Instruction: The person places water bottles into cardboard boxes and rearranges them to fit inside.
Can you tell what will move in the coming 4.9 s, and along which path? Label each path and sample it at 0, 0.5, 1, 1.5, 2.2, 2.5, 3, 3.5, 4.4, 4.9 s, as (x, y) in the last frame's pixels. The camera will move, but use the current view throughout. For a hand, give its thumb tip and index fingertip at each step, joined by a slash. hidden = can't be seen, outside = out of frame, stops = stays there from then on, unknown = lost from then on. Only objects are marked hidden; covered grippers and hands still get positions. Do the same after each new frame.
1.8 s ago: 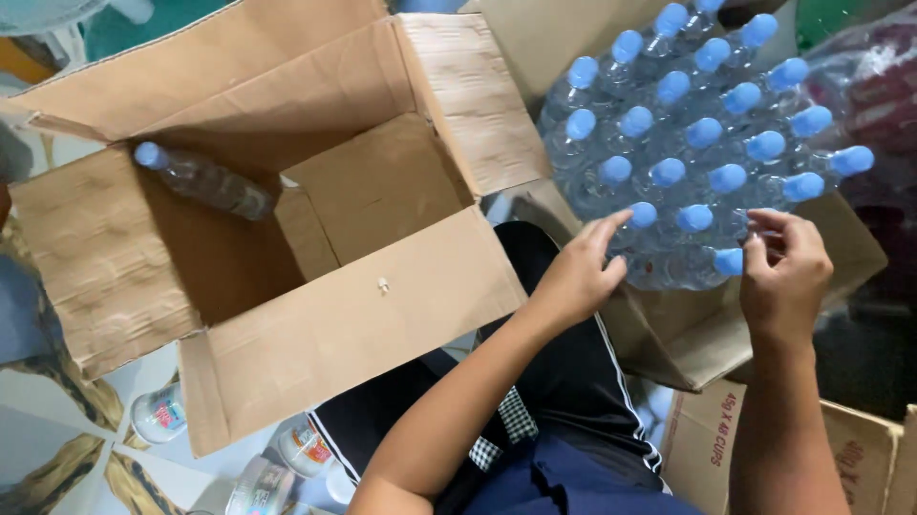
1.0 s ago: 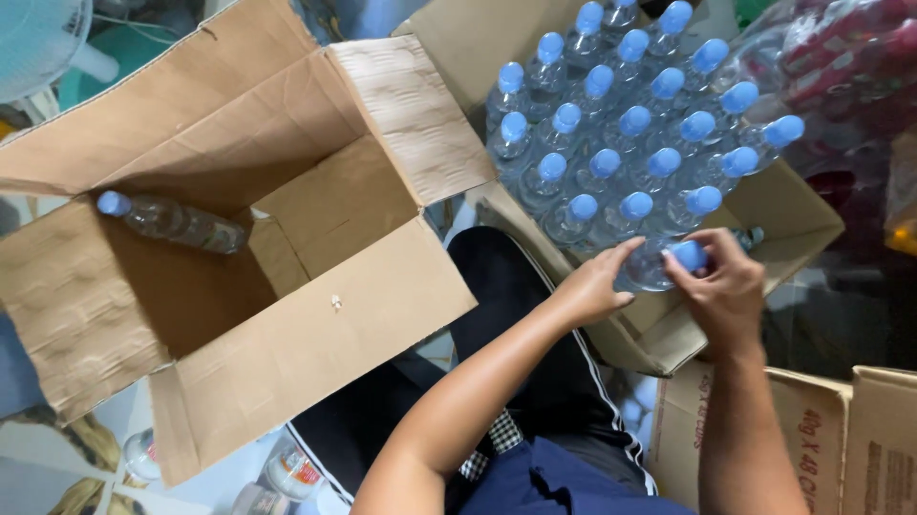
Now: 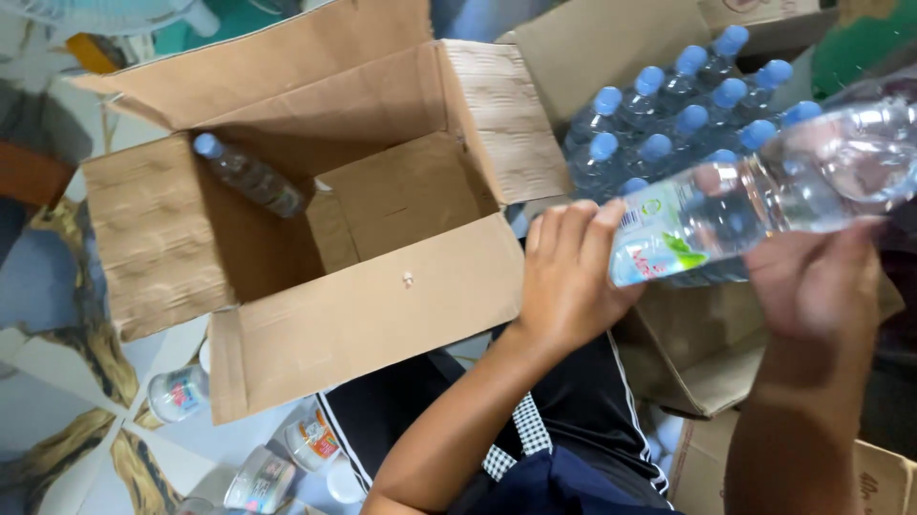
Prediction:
clear water bottle with blue cap: (752, 197) (517, 152) (280, 156) (249, 190) (249, 190) (258, 192) (253, 200) stops
clear water bottle with blue cap: (635, 245) (635, 245) (635, 245) (635, 245) (635, 245) (635, 245) (635, 245) (635, 245) (631, 264) (665, 252)
left hand: (636, 272)/(618, 200) (456, 236)/(417, 172) (323, 222)/(272, 182) (286, 224)/(262, 193) (303, 217)/(287, 201) (313, 218)/(310, 207) (308, 222)/(308, 222) (475, 210)/(479, 173) (610, 282)/(630, 241) (614, 291)/(632, 229)
right hand: (894, 215)/(839, 137) (580, 169)/(547, 130) (298, 178)/(294, 123) (265, 210)/(258, 173) (272, 215)/(270, 173) (279, 215)/(271, 169) (398, 165)/(393, 117) (752, 210)/(770, 175) (632, 267)/(655, 233) (684, 239)/(708, 233)

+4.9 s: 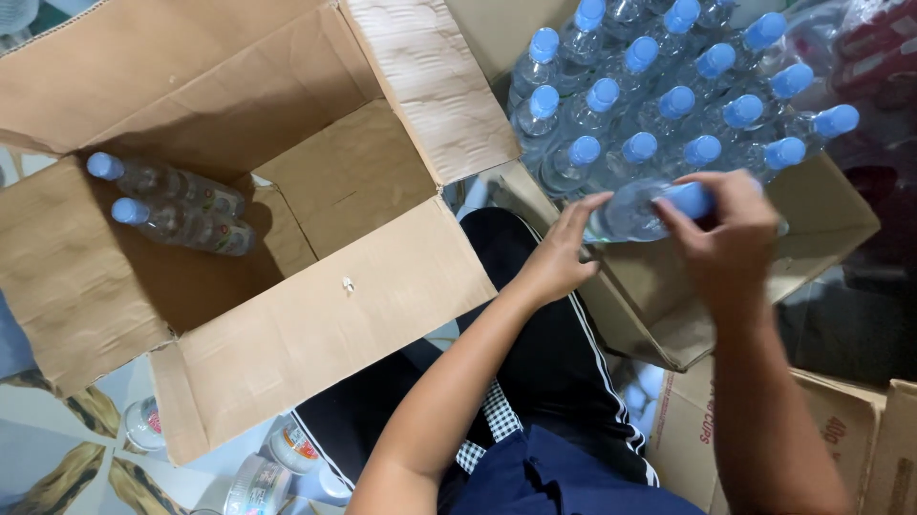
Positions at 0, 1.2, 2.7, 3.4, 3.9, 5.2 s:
clear water bottle with blue cap: (642, 212) (581, 184) (174, 244) (206, 244) (213, 243) (221, 277)
left hand: (592, 262)/(603, 191) (536, 290)/(495, 225) (162, 267)/(205, 231) (231, 246)/(238, 231) (255, 245)/(258, 238) (607, 245)/(600, 196)
right hand: (661, 200)/(686, 191) (687, 101)/(621, 97) (189, 260)/(151, 228) (223, 257)/(193, 227) (233, 253)/(196, 232) (739, 220)/(738, 216)

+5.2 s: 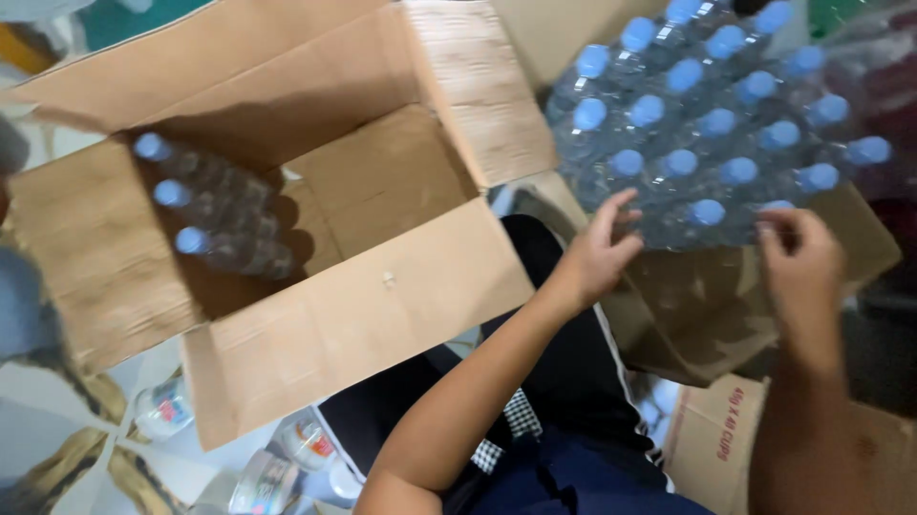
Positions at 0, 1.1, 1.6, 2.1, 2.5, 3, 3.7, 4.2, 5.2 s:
clear water bottle with blue cap: (676, 223) (730, 247) (838, 243) (709, 195) (477, 160) (257, 245) (231, 292) (273, 291) (267, 293)
left hand: (634, 239)/(629, 192) (649, 285)/(644, 222) (704, 301)/(711, 212) (580, 289)/(560, 196) (413, 262)/(349, 197) (264, 317)/(226, 279) (201, 304)/(156, 288) (242, 302)/(213, 292) (300, 296)/(271, 276)
right hand: (764, 223)/(763, 220) (803, 251)/(805, 256) (915, 286)/outside (856, 167)/(795, 117) (539, 135)/(546, 91) (235, 270)/(205, 212) (240, 316)/(240, 266) (304, 294)/(291, 278) (471, 213)/(453, 209)

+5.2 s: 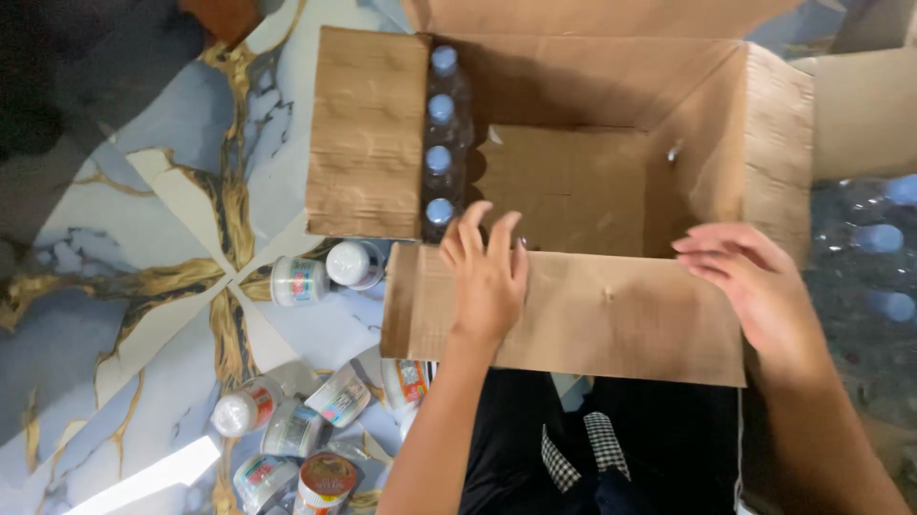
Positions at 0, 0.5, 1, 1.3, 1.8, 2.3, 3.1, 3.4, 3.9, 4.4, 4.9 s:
clear water bottle with blue cap: hidden outside outside (915, 409) (915, 426) outside (828, 230) (672, 152) (518, 105) (486, 94) (483, 92)
left hand: (519, 245)/(513, 215) (777, 343)/(812, 310) (874, 415)/outside (868, 422)/outside (845, 418)/(883, 377) (846, 378)/(845, 382) (628, 255)/(646, 253) (532, 190)/(552, 185) (476, 143)/(494, 134) (475, 139)/(489, 128) (469, 134)/(485, 120)
right hand: (721, 251)/(701, 238) outside outside outside outside outside outside (758, 128)/(776, 73) (530, 95)/(528, 55) (486, 87)/(480, 57) (491, 94)/(502, 50)

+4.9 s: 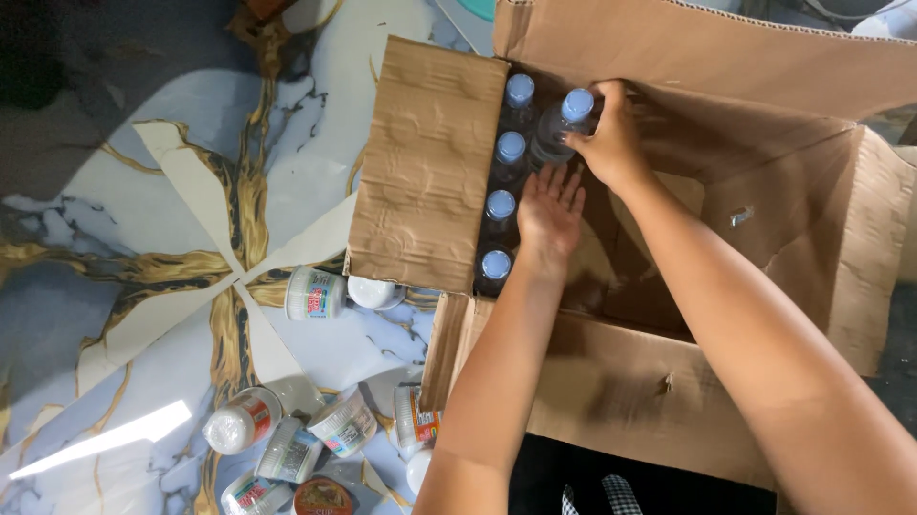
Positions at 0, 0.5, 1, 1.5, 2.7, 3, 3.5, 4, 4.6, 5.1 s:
clear water bottle with blue cap: outside outside outside outside (916, 495) outside outside outside (726, 267) (591, 191)
left hand: (532, 174)/(551, 157) (540, 170)/(553, 158) (588, 197)/(599, 178) outside outside outside/(889, 471) outside outside/(882, 486) (610, 309)/(616, 278) (582, 216)/(580, 183)
right hand: (569, 135)/(595, 90) (788, 247)/(776, 229) outside outside outside outside outside outside (836, 300)/(915, 273) (610, 203)/(612, 168)

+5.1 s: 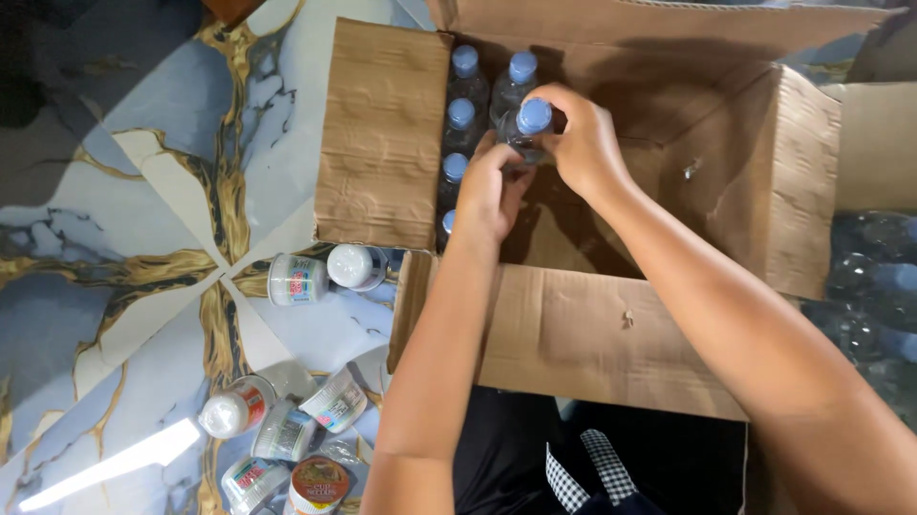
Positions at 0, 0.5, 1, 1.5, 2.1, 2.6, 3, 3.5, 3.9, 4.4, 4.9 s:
clear water bottle with blue cap: (521, 133) (504, 134) (508, 130) (493, 153) stops
clear water bottle with blue cap: outside outside outside outside outside (908, 474) outside outside outside hidden outside
left hand: (516, 157)/(515, 131) (510, 158)/(504, 136) (509, 157)/(502, 137) (611, 216)/(590, 168) (894, 448)/(914, 432) (831, 460)/(845, 445) (789, 410)/(788, 393) (797, 396)/(794, 386) (860, 422)/(861, 456) (856, 460)/(854, 432) (724, 434)/(723, 367)
right hand: (535, 139)/(530, 105) (512, 138)/(513, 105) (514, 140)/(526, 98) (741, 204)/(742, 180) outside (766, 463)/(768, 460) (761, 487)/(793, 481) outside outside outside outside

